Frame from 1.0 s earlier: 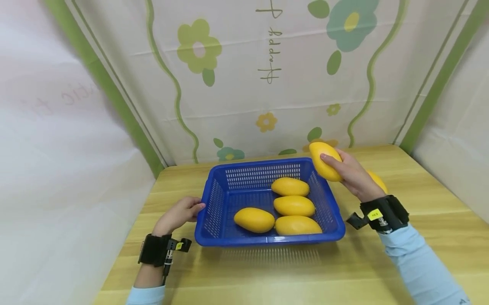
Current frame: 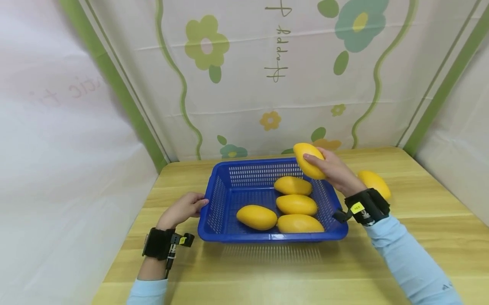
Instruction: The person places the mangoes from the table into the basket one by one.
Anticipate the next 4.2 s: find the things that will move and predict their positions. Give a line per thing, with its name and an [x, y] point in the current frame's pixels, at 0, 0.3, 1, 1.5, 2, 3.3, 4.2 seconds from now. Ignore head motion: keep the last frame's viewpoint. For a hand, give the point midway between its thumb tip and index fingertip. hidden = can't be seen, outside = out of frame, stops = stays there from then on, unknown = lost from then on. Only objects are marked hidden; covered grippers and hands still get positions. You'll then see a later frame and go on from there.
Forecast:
yellow mango: [310, 161] [305, 161] [292, 163] [285, 166] [280, 170] [269, 179] [265, 185]
right hand: [305, 154] [300, 154] [286, 156] [279, 162] [273, 167] [262, 178] [260, 182]

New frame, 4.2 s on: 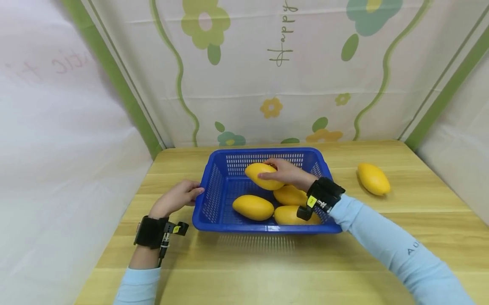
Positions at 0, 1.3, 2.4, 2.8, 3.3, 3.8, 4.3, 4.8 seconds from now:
yellow mango: [264, 176] [254, 183] [253, 195] stops
right hand: [259, 173] [249, 179] [247, 192] [246, 194] [247, 192] [251, 183] [255, 178] [262, 174]

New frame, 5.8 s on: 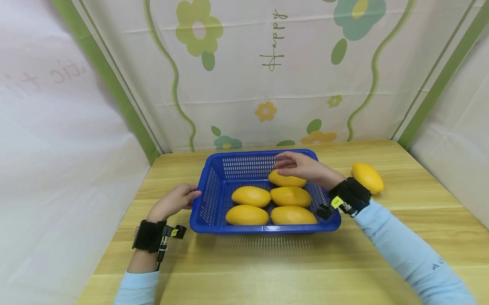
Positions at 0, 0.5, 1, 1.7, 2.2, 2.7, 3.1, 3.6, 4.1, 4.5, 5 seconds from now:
right hand: [277, 166] [286, 164] [295, 164] [308, 160] [317, 159] [326, 159] [334, 158] [344, 157] [353, 157] [360, 156] [366, 159]

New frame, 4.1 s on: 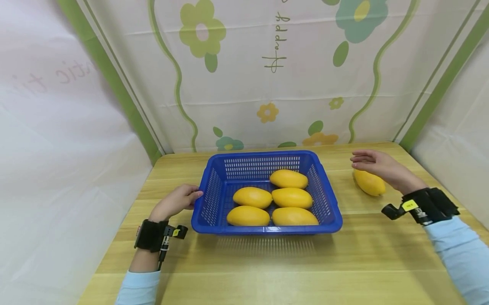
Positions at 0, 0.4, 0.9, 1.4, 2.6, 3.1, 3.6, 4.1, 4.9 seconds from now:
yellow mango: [369, 181] [369, 181] [369, 181] [368, 180] [360, 178] [364, 173] [360, 171] [359, 170] [356, 170]
right hand: [355, 159] [361, 158] [368, 161] [369, 167] [360, 172] [363, 168] [359, 166] [356, 165] [355, 165]

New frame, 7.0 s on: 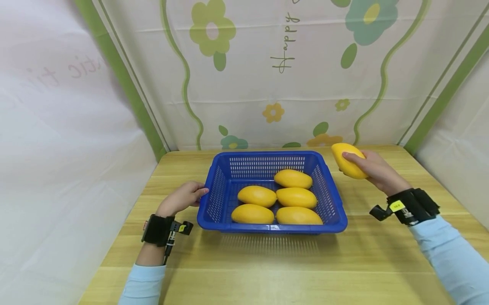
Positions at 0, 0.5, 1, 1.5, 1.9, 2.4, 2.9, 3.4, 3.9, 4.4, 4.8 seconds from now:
yellow mango: [349, 161] [344, 159] [339, 158] [334, 157] [331, 156] [327, 156] [321, 154] [312, 155] [306, 154] [300, 154] [294, 154]
right hand: [346, 156] [340, 153] [335, 153] [330, 154] [327, 153] [323, 152] [316, 150] [308, 151] [301, 152] [294, 152] [288, 152]

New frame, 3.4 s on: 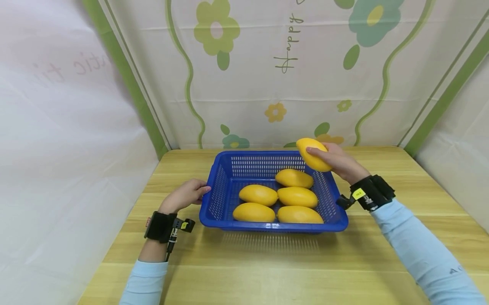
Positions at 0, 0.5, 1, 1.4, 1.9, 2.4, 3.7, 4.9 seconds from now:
yellow mango: [314, 155] [308, 154] [302, 154] [296, 154] [288, 156] [280, 157] [259, 171] [259, 178]
right hand: [309, 151] [303, 152] [296, 152] [290, 152] [283, 153] [274, 156] [254, 167] [255, 172]

